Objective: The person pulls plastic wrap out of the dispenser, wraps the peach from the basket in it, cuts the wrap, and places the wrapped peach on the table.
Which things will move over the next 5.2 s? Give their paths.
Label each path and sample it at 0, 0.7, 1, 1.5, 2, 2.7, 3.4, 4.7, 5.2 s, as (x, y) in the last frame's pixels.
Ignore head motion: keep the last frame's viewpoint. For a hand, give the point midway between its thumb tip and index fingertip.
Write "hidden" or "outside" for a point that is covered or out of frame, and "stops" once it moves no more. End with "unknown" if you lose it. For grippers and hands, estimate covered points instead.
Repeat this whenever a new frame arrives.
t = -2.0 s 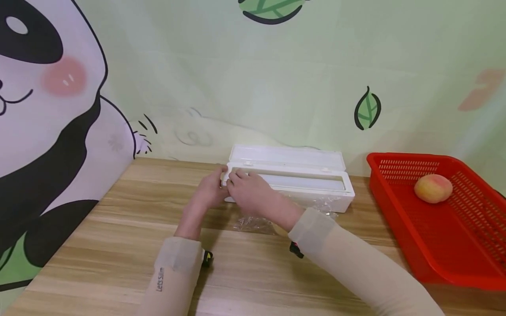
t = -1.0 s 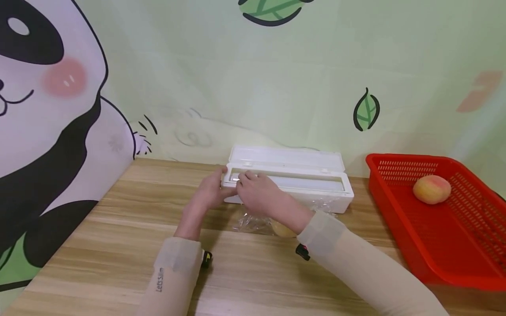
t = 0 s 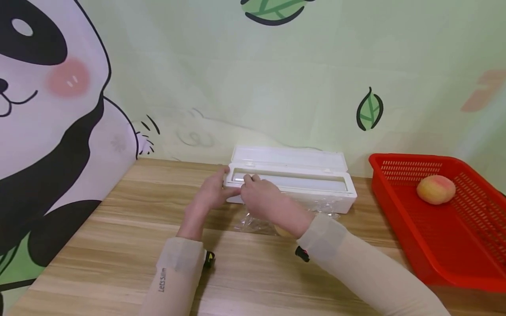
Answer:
right hand: (248, 195) (248, 194) (251, 195) (269, 196) (280, 195) (291, 194) (307, 195) (321, 198) (330, 200)

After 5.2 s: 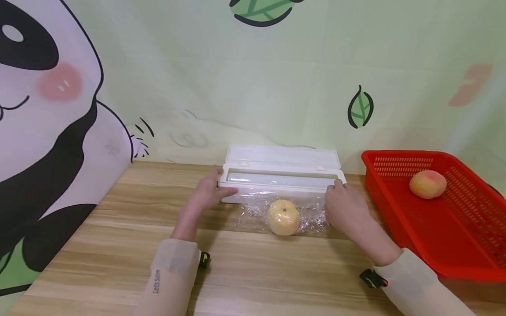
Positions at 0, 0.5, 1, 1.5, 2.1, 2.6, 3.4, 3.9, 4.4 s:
yellow-pink peach: (283, 217) (283, 217) (283, 217) (284, 217) (285, 216) (286, 222) (286, 229) (286, 224) (283, 223)
clear plastic wrap sheet: (282, 213) (282, 213) (282, 213) (281, 213) (279, 214) (279, 218) (280, 227) (283, 223) (276, 225)
left hand: (230, 178) (230, 178) (231, 178) (230, 177) (230, 174) (229, 163) (273, 219) (277, 218) (277, 212)
right hand: (324, 197) (328, 196) (325, 192) (282, 214) (283, 213) (284, 215) (281, 214) (283, 206) (279, 211)

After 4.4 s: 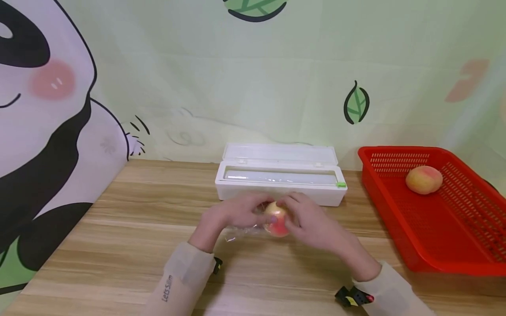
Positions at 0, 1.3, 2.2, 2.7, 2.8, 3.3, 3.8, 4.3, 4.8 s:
yellow-pink peach: (278, 219) (282, 220) (282, 208) (281, 202) (281, 201) (279, 199) (280, 197) (280, 196) (275, 186)
clear plastic wrap sheet: (273, 222) (275, 218) (279, 206) (281, 201) (280, 201) (279, 198) (280, 196) (280, 195) (278, 186)
left hand: (274, 210) (263, 202) (262, 194) (267, 185) (267, 183) (268, 183) (276, 185) (277, 188) (271, 181)
right hand: (275, 208) (274, 217) (274, 205) (275, 202) (274, 201) (274, 200) (275, 197) (275, 199) (277, 194)

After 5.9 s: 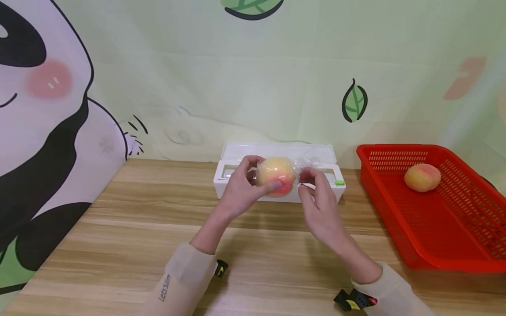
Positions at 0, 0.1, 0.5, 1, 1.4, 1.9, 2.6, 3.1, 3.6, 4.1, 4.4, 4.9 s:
yellow-pink peach: (276, 176) (277, 177) (282, 184) (286, 187) (287, 190) (289, 193) (287, 189) (284, 189) (287, 188) (289, 189) (289, 189) (280, 185)
clear plastic wrap sheet: (284, 174) (284, 175) (284, 181) (287, 184) (287, 187) (289, 190) (287, 188) (284, 188) (287, 188) (289, 189) (289, 189) (280, 185)
left hand: (269, 170) (271, 172) (276, 179) (279, 182) (281, 187) (282, 191) (282, 182) (280, 182) (278, 173) (285, 187) (290, 189) (277, 182)
right hand: (294, 176) (295, 175) (292, 175) (287, 177) (283, 180) (282, 184) (283, 178) (283, 178) (285, 177) (291, 179) (292, 180) (286, 182)

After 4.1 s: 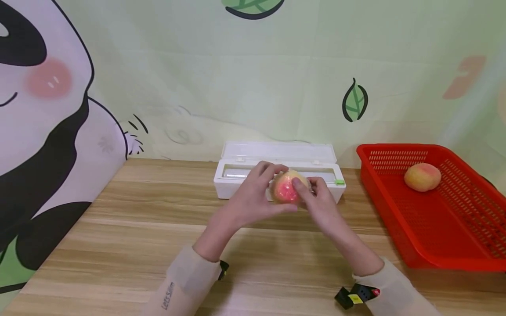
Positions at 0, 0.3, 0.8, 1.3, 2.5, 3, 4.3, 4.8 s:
yellow-pink peach: (289, 188) (290, 188) (280, 185) (250, 176) (169, 176) (157, 182) hidden (141, 187)
clear plastic wrap sheet: (289, 188) (290, 188) (280, 185) (250, 176) (169, 176) (157, 183) hidden (141, 189)
left hand: (285, 187) (290, 188) (278, 181) (250, 173) (175, 170) (163, 176) (160, 170) (201, 162)
right hand: (292, 178) (293, 180) (287, 181) (292, 184) (305, 183) (305, 182) (313, 182) (313, 180)

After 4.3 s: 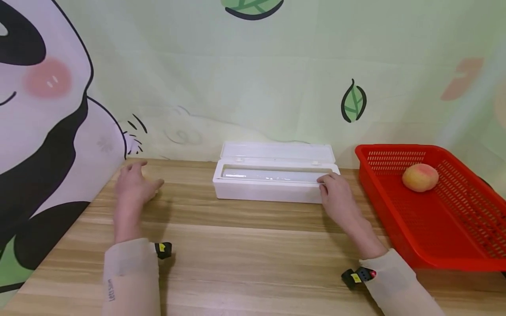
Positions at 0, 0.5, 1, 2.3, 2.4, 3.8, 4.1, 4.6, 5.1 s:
left hand: (159, 170) (200, 162) (232, 169) (230, 165) (230, 164) (233, 167) (232, 166) (232, 162) (232, 161)
right hand: (311, 182) (312, 181) (311, 180) (312, 173) (312, 173) (310, 171) (311, 170) (312, 167) (313, 166)

